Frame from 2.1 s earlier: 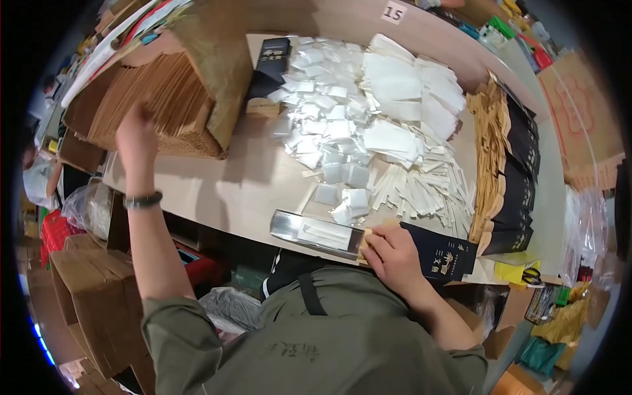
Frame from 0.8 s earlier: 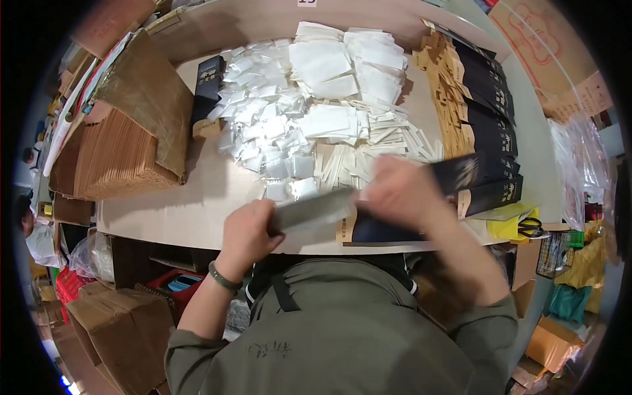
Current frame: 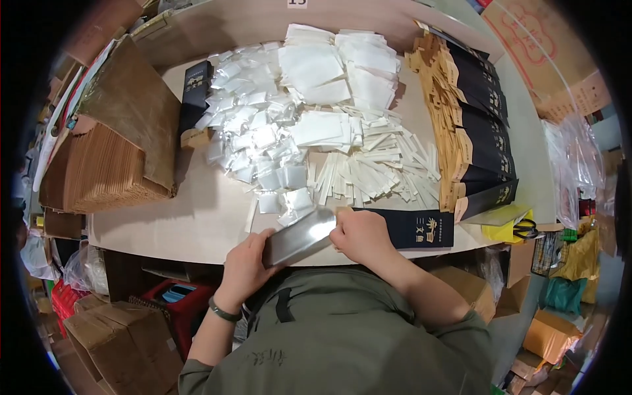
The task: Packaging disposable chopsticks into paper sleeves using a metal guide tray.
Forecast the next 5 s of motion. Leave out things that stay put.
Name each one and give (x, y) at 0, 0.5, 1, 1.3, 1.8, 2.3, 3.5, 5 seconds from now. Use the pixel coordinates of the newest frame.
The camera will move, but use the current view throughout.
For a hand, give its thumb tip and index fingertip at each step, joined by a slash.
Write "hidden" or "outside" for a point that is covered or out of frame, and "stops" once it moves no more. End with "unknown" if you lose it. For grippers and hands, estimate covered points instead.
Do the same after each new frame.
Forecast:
metal guide tray: (300, 237) (294, 237) (288, 238) (271, 241) (271, 241) (271, 241) (354, 234) (273, 237)
black paper sleeve: (403, 228) (373, 232) (373, 232) (373, 232) (373, 232) (383, 230) hidden hidden
black paper sleeve: hidden hidden hidden hidden hidden hidden (416, 235) (349, 239)
white napkin with wrapped toothpick: hidden hidden (316, 127) (316, 130) (273, 239) (284, 237) hidden hidden
left hand: (281, 266)/(273, 234) (310, 180)/(296, 163) (280, 247)/(287, 228) (150, 179)/(145, 171) (110, 170)/(109, 161) (224, 248)/(224, 246) (318, 274)/(319, 241) (280, 235)/(270, 230)
right hand: (333, 227)/(343, 231) (360, 194)/(368, 191) (332, 128)/(335, 129) (329, 133)/(335, 132) (293, 248)/(294, 240) (327, 254)/(324, 234) (337, 243)/(342, 222) (376, 177)/(384, 175)

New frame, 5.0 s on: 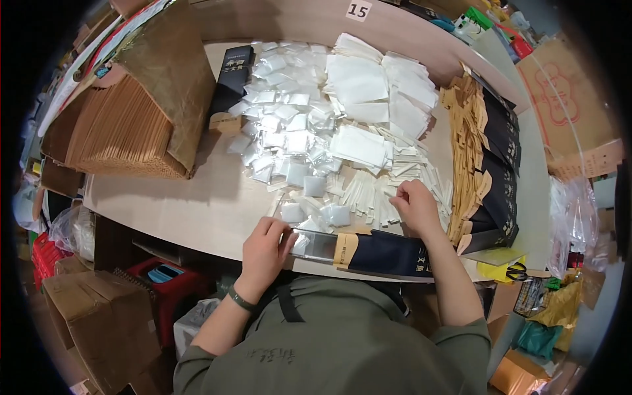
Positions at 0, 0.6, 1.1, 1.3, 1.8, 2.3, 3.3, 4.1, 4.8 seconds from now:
metal guide tray: (308, 245) (308, 245) (308, 245) (308, 245) (308, 245) (308, 245) (398, 274) (317, 248) (291, 244)
black paper sleeve: (385, 254) (385, 254) (385, 254) (385, 254) (385, 254) (409, 257) hidden hidden hidden
black paper sleeve: hidden hidden hidden hidden hidden hidden (436, 258) (428, 260) (398, 263)
pair of wooden chopsticks: hidden hidden (128, 154) (265, 194) (287, 194) (301, 240) hidden hidden hidden
white napkin with wrapped toothpick: hidden (359, 147) (285, 239) (290, 230) (290, 237) (305, 242) hidden hidden hidden
left hand: (294, 238)/(286, 232) (148, 131)/(147, 131) (141, 198)/(150, 196) (224, 220)/(227, 218) (246, 212)/(246, 212) (267, 234)/(263, 232) (351, 294)/(355, 270) (300, 263)/(304, 225) (286, 224)/(288, 219)
right hand: (395, 200)/(401, 199) (369, 159)/(373, 159) (297, 246)/(301, 244) (310, 246)/(308, 243) (297, 248)/(303, 244) (337, 269)/(346, 254) (369, 270)/(373, 247) (333, 245)/(341, 246) (382, 210)/(389, 208)

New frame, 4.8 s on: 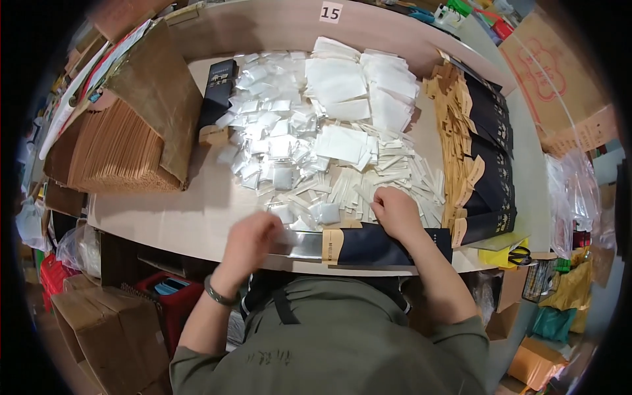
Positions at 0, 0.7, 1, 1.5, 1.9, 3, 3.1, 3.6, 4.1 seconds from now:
metal guide tray: (296, 245) (296, 245) (296, 245) (296, 245) (296, 245) (296, 245) (299, 241) (385, 273) (316, 236)
black paper sleeve: (373, 246) (373, 246) (373, 246) (373, 246) (373, 246) (401, 253) (416, 245) hidden hidden
black paper sleeve: hidden hidden hidden hidden hidden hidden hidden (428, 246) (415, 240)
pair of wooden chopsticks: hidden hidden hidden (251, 220) (299, 220) hidden hidden hidden hidden
white napkin with wrapped toothpick: hidden (337, 147) (282, 248) (280, 247) (290, 245) hidden hidden hidden hidden
left hand: (275, 228)/(277, 223) (142, 153)/(138, 152) (129, 155)/(126, 151) (240, 247)/(236, 243) (270, 248)/(265, 248) (314, 262)/(310, 233) (296, 257)/(294, 226) (339, 296)/(346, 273) (288, 263)/(284, 231)
right hand: (371, 206)/(378, 203) (350, 160)/(355, 158) (309, 245)/(310, 239) (299, 242)/(303, 237) (304, 253)/(306, 247) (327, 261)/(323, 241) (329, 259)/(324, 242) (361, 264)/(360, 238) (346, 236)/(353, 239)

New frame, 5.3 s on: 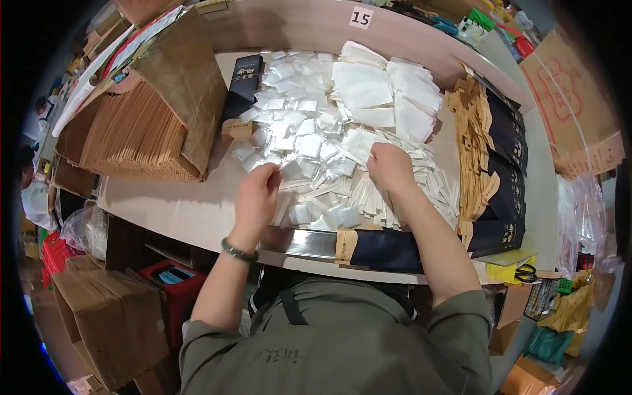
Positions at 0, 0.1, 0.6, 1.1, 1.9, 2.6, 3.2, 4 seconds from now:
metal guide tray: (298, 243) (298, 243) (298, 243) (298, 243) (298, 243) (395, 262) (337, 234) (323, 251)
black paper sleeve: (383, 250) (383, 250) (383, 250) (383, 250) (414, 251) hidden hidden hidden
black paper sleeve: hidden hidden hidden hidden hidden (388, 236) (426, 257) (391, 247)
pair of wooden chopsticks: hidden hidden hidden (130, 122) (312, 234) hidden hidden hidden
white napkin with wrapped toothpick: (359, 145) (365, 151) (292, 240) (303, 241) (313, 235) hidden hidden hidden
left hand: (283, 184)/(280, 182) (285, 214)/(283, 212) (162, 138)/(155, 133) (134, 169)/(138, 169) (297, 230)/(297, 223) (347, 289)/(348, 270) (306, 261)/(303, 229) (310, 245)/(308, 210)
right hand: (373, 161)/(377, 160) (373, 163)/(377, 161) (315, 250)/(317, 243) (323, 253)/(328, 241) (338, 261)/(340, 240) (396, 262)/(401, 237) (361, 244)/(370, 247) (377, 204)/(383, 160)

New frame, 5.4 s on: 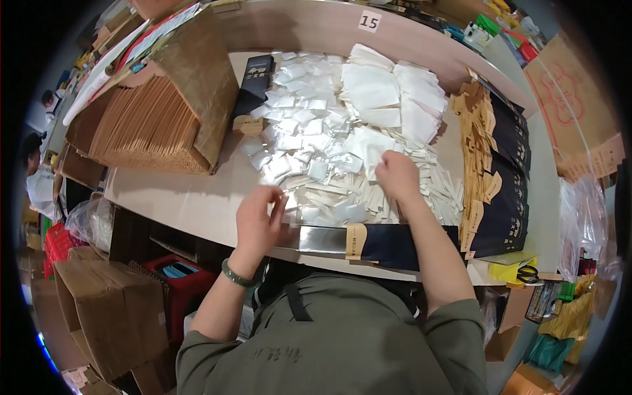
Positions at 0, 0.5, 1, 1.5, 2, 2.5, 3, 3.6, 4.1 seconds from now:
black paper sleeve: (390, 244) (390, 244) (390, 244) (390, 244) (390, 244) (390, 244) (418, 243) (413, 252) (437, 244)
pair of wooden chopsticks: hidden hidden hidden hidden hidden hidden (142, 127) (325, 231) hidden
white napkin with wrapped toothpick: (373, 154) (314, 214) (349, 197) (359, 200) (348, 201) (305, 236) (315, 234) (315, 234) hidden
left hand: (286, 200)/(281, 194) (283, 205)/(279, 201) (287, 183)/(277, 173) (285, 169)/(271, 163) (302, 242)/(303, 227) (171, 137)/(167, 130) (150, 179)/(157, 175) (300, 228)/(300, 217) (309, 250)/(310, 216)
right hand: (382, 166)/(386, 165) (326, 216)/(330, 211) (360, 201)/(359, 200) (372, 205)/(371, 204) (362, 206)/(360, 206) (315, 235)/(319, 231) (352, 257)/(358, 239) (344, 261)/(348, 242) (369, 245)/(363, 237)

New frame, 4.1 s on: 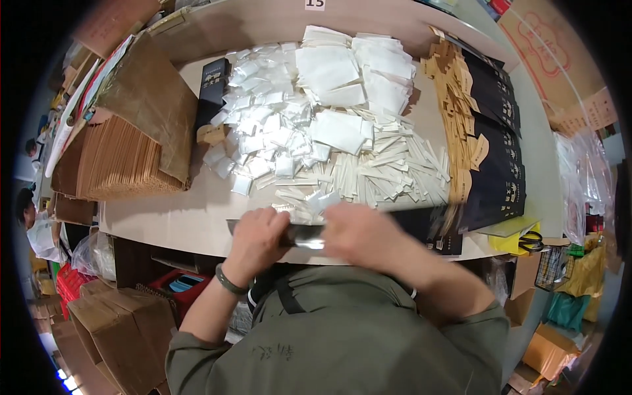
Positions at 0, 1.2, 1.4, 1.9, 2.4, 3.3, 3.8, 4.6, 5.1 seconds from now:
metal guide tray: (301, 236) (306, 244) (303, 237) (293, 235) (298, 235) (268, 230) (268, 230) (268, 230) (298, 202)
black paper sleeve: hidden (413, 227) (406, 224) (369, 233) (369, 233) (369, 233) (389, 230) (395, 231) (512, 156)
white napkin with wrapped toothpick: hidden hidden hidden hidden (337, 129) (281, 236) (279, 231) hidden hidden
left hand: (290, 247)/(283, 213) (288, 258)/(288, 226) (300, 255)/(301, 219) (297, 188)/(282, 180) (286, 235)/(280, 231) (131, 158)/(132, 151) (222, 243)/(222, 242) (317, 236)/(312, 214) (289, 248)/(276, 234)
right hand: (346, 234)/(337, 228) (340, 229)/(348, 232) (324, 235)/(330, 233) (371, 172)/(377, 172) (355, 135)/(356, 136) (298, 240)/(297, 229) (335, 256)/(338, 241) (324, 244)/(315, 223) (435, 174)/(443, 160)

